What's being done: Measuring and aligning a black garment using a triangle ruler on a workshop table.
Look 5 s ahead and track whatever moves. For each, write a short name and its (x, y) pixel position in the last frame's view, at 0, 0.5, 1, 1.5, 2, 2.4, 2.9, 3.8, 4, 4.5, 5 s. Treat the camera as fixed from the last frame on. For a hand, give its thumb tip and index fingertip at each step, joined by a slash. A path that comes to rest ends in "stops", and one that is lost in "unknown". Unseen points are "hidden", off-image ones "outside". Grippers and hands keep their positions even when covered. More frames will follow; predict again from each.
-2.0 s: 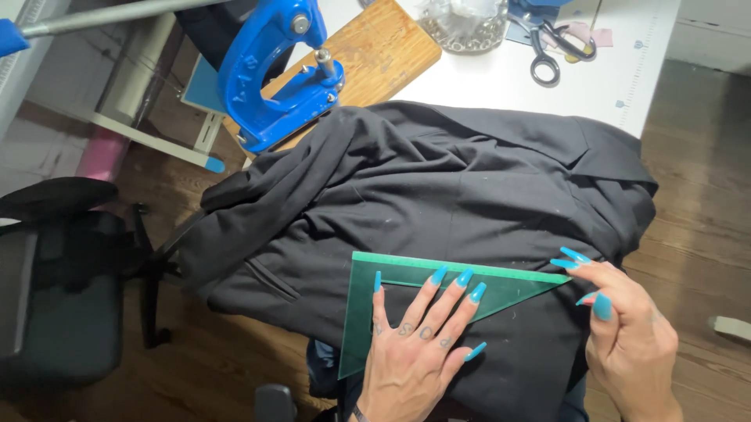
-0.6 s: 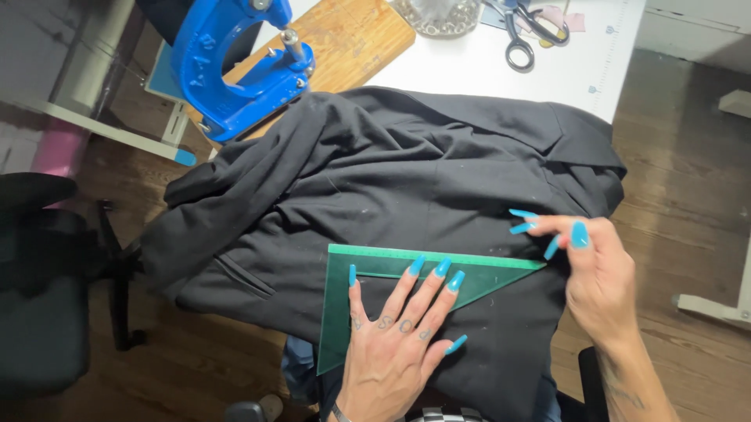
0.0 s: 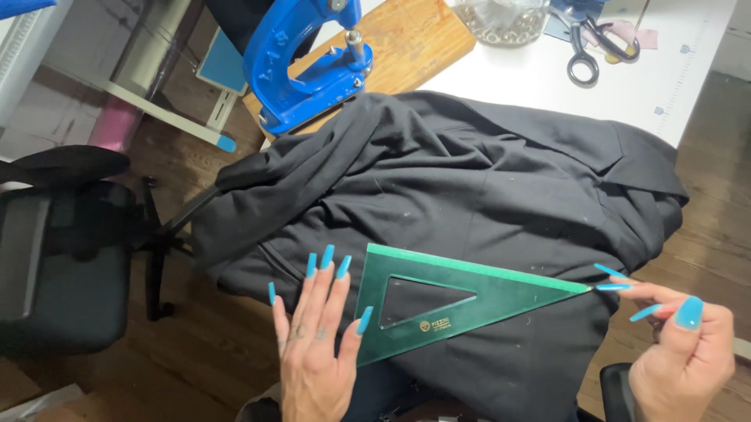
green triangle ruler: (438, 299) (434, 294) (433, 298) (434, 297) (433, 294) (431, 295) (430, 297) (434, 295) (430, 294) (416, 303) (413, 299)
left hand: (357, 317)/(343, 274) (353, 280)/(357, 237) (375, 295)/(374, 255) (387, 315)/(375, 269) (390, 316)/(377, 271) (389, 317)/(377, 270) (390, 316)/(378, 271) (390, 318)/(376, 271) (430, 326)/(429, 278) (485, 338)/(494, 309) (473, 331)/(490, 304)
right hand: (690, 305)/(664, 314) (626, 323)/(606, 326) (572, 328)/(556, 318) (587, 332)/(574, 331) (585, 330)/(566, 329) (586, 328)/(569, 316) (588, 325)/(571, 317) (587, 327)/(568, 326) (633, 328)/(613, 321) (526, 260)/(550, 278) (521, 260)/(543, 272)

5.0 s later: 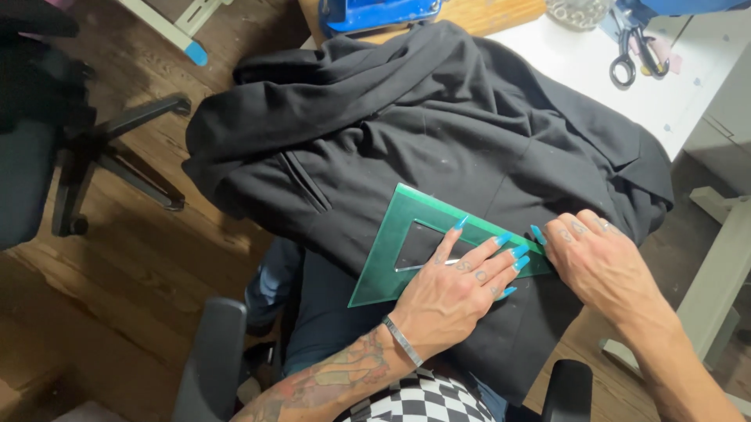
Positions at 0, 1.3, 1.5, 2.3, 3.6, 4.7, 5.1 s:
left hand: (497, 289)/(517, 267) (499, 291)/(518, 270) (499, 292)/(519, 269) (495, 290)/(518, 267) (442, 235)/(439, 203) (522, 126)/(561, 111) (514, 105)/(554, 82)
right hand: (543, 235)/(562, 249) (560, 241)/(564, 243) (572, 248)/(570, 252) (567, 248)/(568, 254) (669, 275)/(638, 274) (673, 176)/(635, 171) (672, 152)/(640, 145)

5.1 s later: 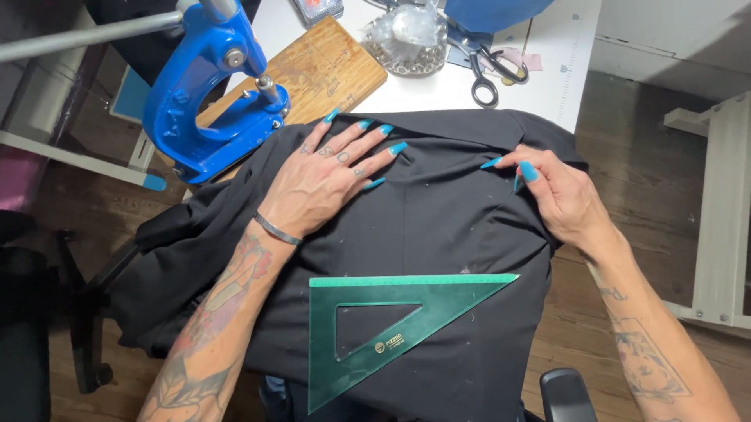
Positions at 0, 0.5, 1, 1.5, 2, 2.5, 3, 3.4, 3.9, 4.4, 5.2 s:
green triangle ruler: (379, 321) (379, 321) (379, 321) (379, 321) (379, 321) (379, 321) (379, 321) (376, 335) stops
black jacket: (378, 240) (378, 237) (373, 245) (376, 249) (376, 249) (374, 255) (368, 257) (368, 257) (372, 260) (369, 256) (369, 252)
left hand: (370, 182)/(394, 149) (355, 219)/(388, 186) (378, 256)/(412, 232) (400, 395)/(432, 347) outside/(434, 416) (320, 284)/(325, 231) (318, 354)/(318, 290) (305, 375)/(293, 310) (319, 243)/(340, 213) (313, 240)/(331, 208) (322, 249)/(349, 219)
right hand: (527, 171)/(503, 167) (520, 198)/(498, 196) (515, 265)/(489, 248) (510, 379)/(489, 355) outside/(480, 415) (519, 264)/(495, 250) (539, 318)/(527, 324) (492, 380)/(487, 372) (522, 234)/(497, 221) (527, 270)/(507, 252) (506, 267)/(489, 256)

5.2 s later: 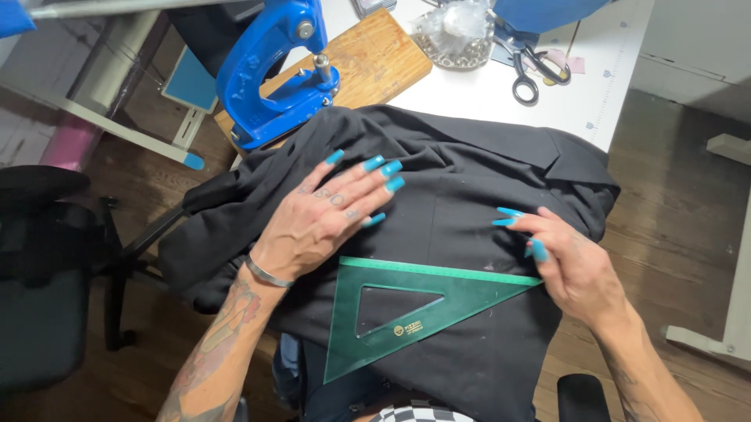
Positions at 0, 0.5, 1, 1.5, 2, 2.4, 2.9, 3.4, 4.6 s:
green triangle ruler: (402, 306) (402, 306) (407, 324) (403, 277) (410, 272) (414, 273) (418, 268) (412, 283) (410, 280)
left hand: (365, 214)/(393, 188) (356, 246)/(365, 202) (359, 394)/(369, 350) (350, 313)/(361, 286) (344, 342)/(349, 266) (374, 315)/(359, 249) (388, 298)/(384, 248) (426, 345)/(449, 289) (465, 245)/(498, 226)
right hand: (540, 250)/(523, 239) (605, 259)/(591, 252) (590, 308)/(570, 327) (584, 287)/(567, 301) (544, 286)/(535, 303) (564, 278)/(552, 282) (542, 302)/(531, 305) (504, 372)/(493, 360) (502, 326)/(488, 315)

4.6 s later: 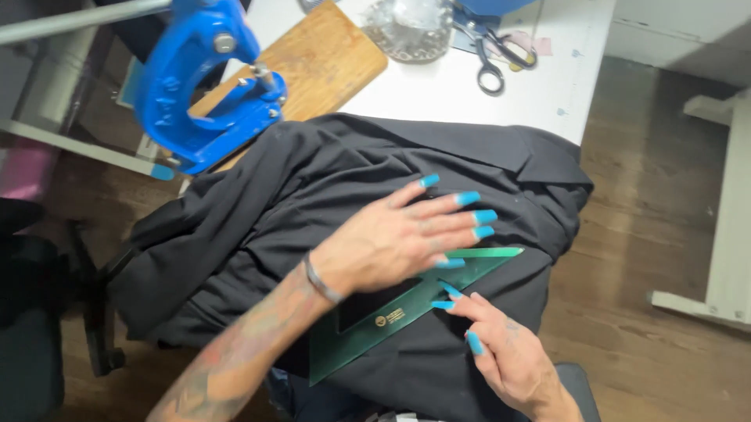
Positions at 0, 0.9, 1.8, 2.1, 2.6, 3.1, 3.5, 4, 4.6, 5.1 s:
green triangle ruler: (385, 299) (389, 293) (385, 282) (384, 282) (384, 281) (381, 300) (384, 322) (384, 322) (384, 322) (394, 307)
left hand: (439, 260)/(471, 236) (448, 232)/(488, 212) (414, 326)/(425, 268) (415, 324)/(424, 271) (395, 328)/(397, 283) (333, 299)/(331, 245) (331, 246)/(343, 233) (331, 224)/(349, 187) (367, 213)/(398, 201) (460, 194)/(497, 182)
right hand: (484, 342)/(469, 330) (488, 349)/(472, 334) (506, 325)/(492, 325) (508, 321)/(494, 325) (520, 280)/(511, 276) (490, 366)/(474, 347) (544, 253)/(516, 241) (505, 201)/(481, 184) (544, 205)/(518, 204) (468, 366)/(448, 351)

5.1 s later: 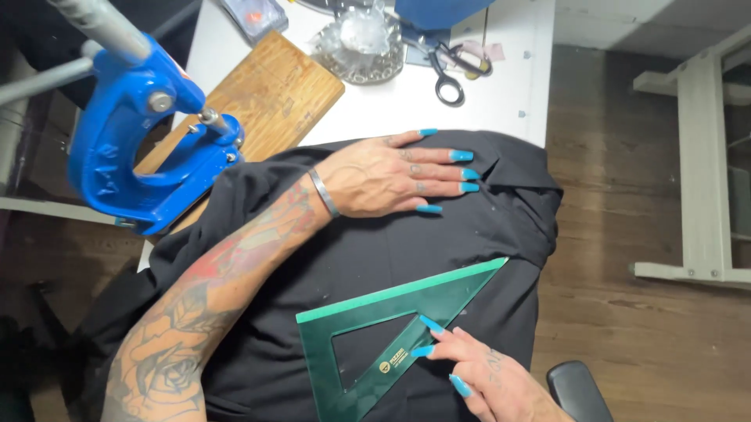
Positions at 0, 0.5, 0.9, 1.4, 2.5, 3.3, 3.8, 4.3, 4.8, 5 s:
green triangle ruler: (379, 336) (372, 337) (365, 333) (364, 338) (385, 335) (380, 333) (377, 334) (373, 324) stops
left hand: (428, 209)/(464, 190) (420, 206)/(457, 182) (415, 221)/(453, 190) (419, 220)/(456, 191) outside/(398, 384) outside/(369, 390) outside/(369, 388) outside/(369, 378) outside/(365, 380) outside/(363, 380)
right hand: (464, 383)/(441, 369) (470, 397)/(461, 388) (451, 395)/(429, 377) (465, 388)/(448, 379) (439, 208)/(414, 215) stops

